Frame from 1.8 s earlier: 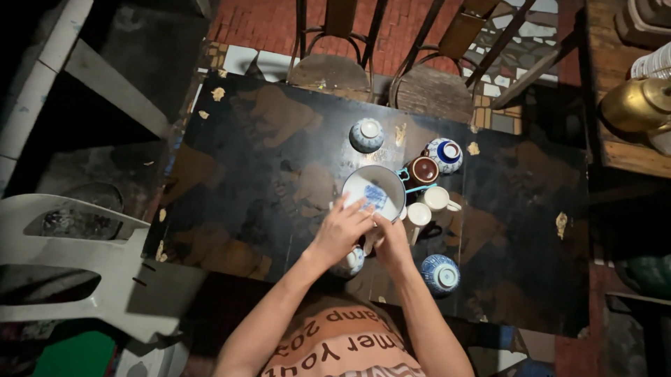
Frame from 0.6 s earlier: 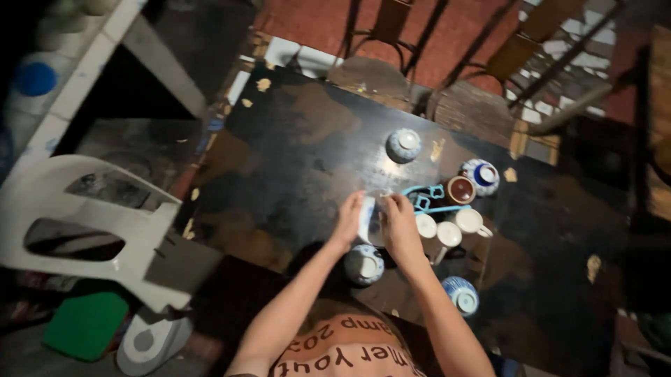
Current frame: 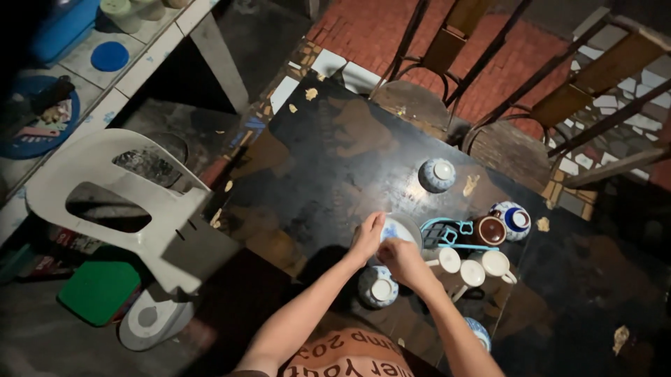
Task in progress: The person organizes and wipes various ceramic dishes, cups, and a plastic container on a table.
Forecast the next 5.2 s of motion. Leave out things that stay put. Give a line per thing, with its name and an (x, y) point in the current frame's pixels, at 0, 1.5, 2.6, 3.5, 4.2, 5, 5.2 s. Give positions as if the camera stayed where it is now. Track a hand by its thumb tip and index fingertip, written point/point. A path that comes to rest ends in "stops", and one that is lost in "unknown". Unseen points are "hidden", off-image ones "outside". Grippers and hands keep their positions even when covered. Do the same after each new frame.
white bowl with blue motif inside: (396, 237) (381, 208) (439, 210) stops
crumpled white tissue: hidden (462, 319) outside outside outside outside outside
left hand: (381, 215)/(383, 214) (372, 197)/(363, 189) outside outside outside outside outside
right hand: (389, 250)/(387, 243) (485, 306)/(478, 306) outside outside outside outside outside

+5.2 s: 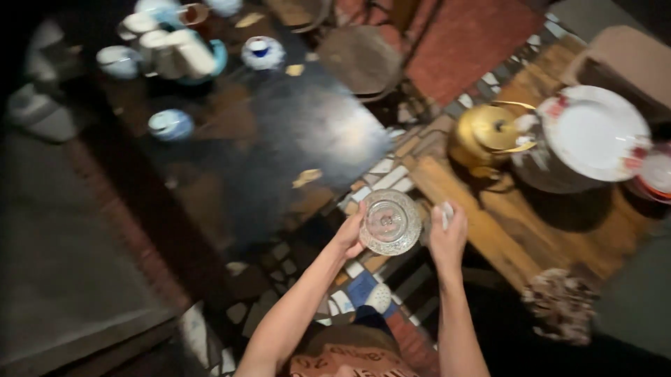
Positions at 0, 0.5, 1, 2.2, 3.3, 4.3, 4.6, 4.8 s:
crumpled white tissue: (446, 215) (324, 182) (208, 151) hidden hidden (210, 79) (225, 80) (229, 80)
clear glass saucer: (389, 222) (262, 209) (202, 154) (201, 94) (198, 97) (183, 97) (196, 92) (192, 78)
left hand: (361, 201)/(386, 202) (232, 191)/(259, 192) (175, 134)/(201, 132) (202, 72)/(225, 83) (192, 73)/(218, 87) (194, 100)/(212, 109) (196, 84)/(218, 95) (179, 86)/(206, 76)
right hand: (437, 209)/(449, 201) (220, 209)/(219, 198) (213, 159)/(209, 155) (200, 85)/(203, 74) (183, 86)/(187, 73) (218, 77)/(212, 74) (232, 77)/(225, 82) (237, 73)/(237, 79)

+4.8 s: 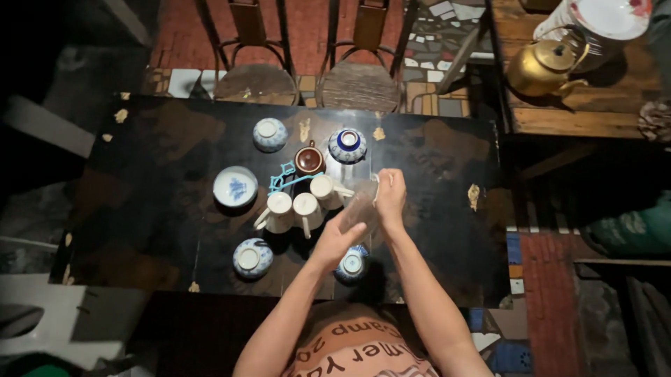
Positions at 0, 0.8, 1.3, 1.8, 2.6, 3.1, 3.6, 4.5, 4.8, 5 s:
crumpled white tissue: (375, 183) hidden hidden hidden hidden (367, 229) (389, 245) (389, 237) (383, 236) (380, 235)
clear glass saucer: (359, 209) (363, 210) (351, 206) (349, 216) (357, 202) (358, 195) (388, 204) (377, 205) stops
left hand: (364, 227)/(363, 197) (355, 226)/(354, 198) (326, 205)/(336, 189) (330, 208)/(341, 191) (329, 204)/(334, 188) (354, 209)/(352, 191) (387, 228)/(392, 216) (363, 234)/(363, 218) (364, 239)/(364, 221) (366, 236)/(361, 228)
right hand: (384, 171)/(380, 176) (341, 231)/(334, 206) (363, 220)/(363, 192) (346, 206)/(339, 184) (346, 231)/(347, 201) (374, 206)/(377, 191) (400, 206)/(394, 204) (386, 213)/(387, 209) (390, 213)/(404, 217) (396, 208)/(405, 218)

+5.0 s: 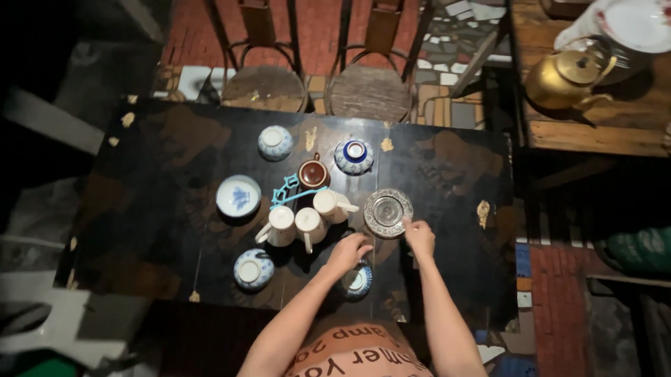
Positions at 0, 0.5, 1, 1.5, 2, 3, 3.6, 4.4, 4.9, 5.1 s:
crumpled white tissue: (387, 246) (375, 244) (461, 283) (594, 284) (666, 213) (661, 84) (655, 28) (605, 7) (609, 7) (618, 2)
clear glass saucer: (388, 213) (373, 202) stops
left hand: (372, 247)/(367, 238) (362, 232)/(368, 231) (459, 274)/(454, 265) (603, 283)/(595, 280) outside/(666, 213) (669, 93)/(662, 81) (622, 18)/(614, 21) outside outside outside
right hand: (404, 218)/(414, 228) (392, 225)/(382, 229) (480, 274)/(464, 261) (600, 286)/(595, 272) (668, 217)/(661, 205) (656, 79)/(647, 74) (646, 22)/(647, 23) outside outside outside

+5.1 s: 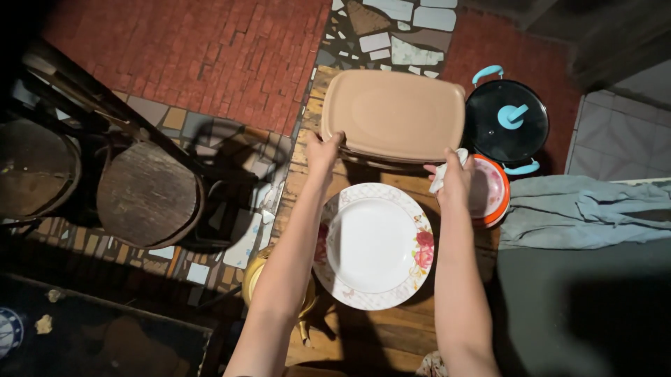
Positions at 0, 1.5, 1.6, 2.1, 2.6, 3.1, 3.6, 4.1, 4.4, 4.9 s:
crumpled white tissue: (445, 172) outside outside outside outside outside outside outside outside outside
beige lidded plastic container: (394, 115) outside outside outside outside outside outside outside outside outside
left hand: (341, 132)/(326, 134) outside outside outside outside outside outside outside outside outside
right hand: (448, 149)/(453, 147) outside outside outside outside outside outside outside outside outside

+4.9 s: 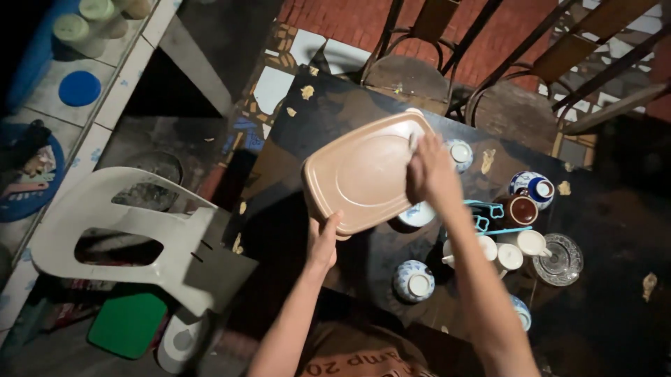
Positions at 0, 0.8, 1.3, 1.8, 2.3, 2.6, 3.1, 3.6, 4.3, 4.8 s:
crumpled white tissue: (415, 141) (348, 203) (348, 211) (330, 223) (357, 129) (311, 202) (374, 136) (350, 207) (485, 298) outside
beige lidded plastic container: (372, 173) (354, 170) (352, 176) (353, 176) (351, 177) (352, 175) (351, 176) (353, 177) (355, 162) (355, 162)
left hand: (338, 213)/(326, 196) (335, 213)/(323, 206) (343, 222)/(325, 225) (320, 222)/(316, 218) (322, 224)/(319, 219) (322, 226)/(315, 217) (320, 221)/(318, 218) (318, 220)/(314, 216) (442, 260)/(431, 264) (638, 366)/(599, 373)
right hand: (413, 159)/(421, 137) (360, 223)/(341, 203) (354, 230)/(343, 208) (342, 236)/(327, 218) (348, 145)/(359, 125) (314, 225)/(314, 209) (368, 147)/(378, 131) (349, 225)/(350, 203) (518, 290)/(479, 285) outside

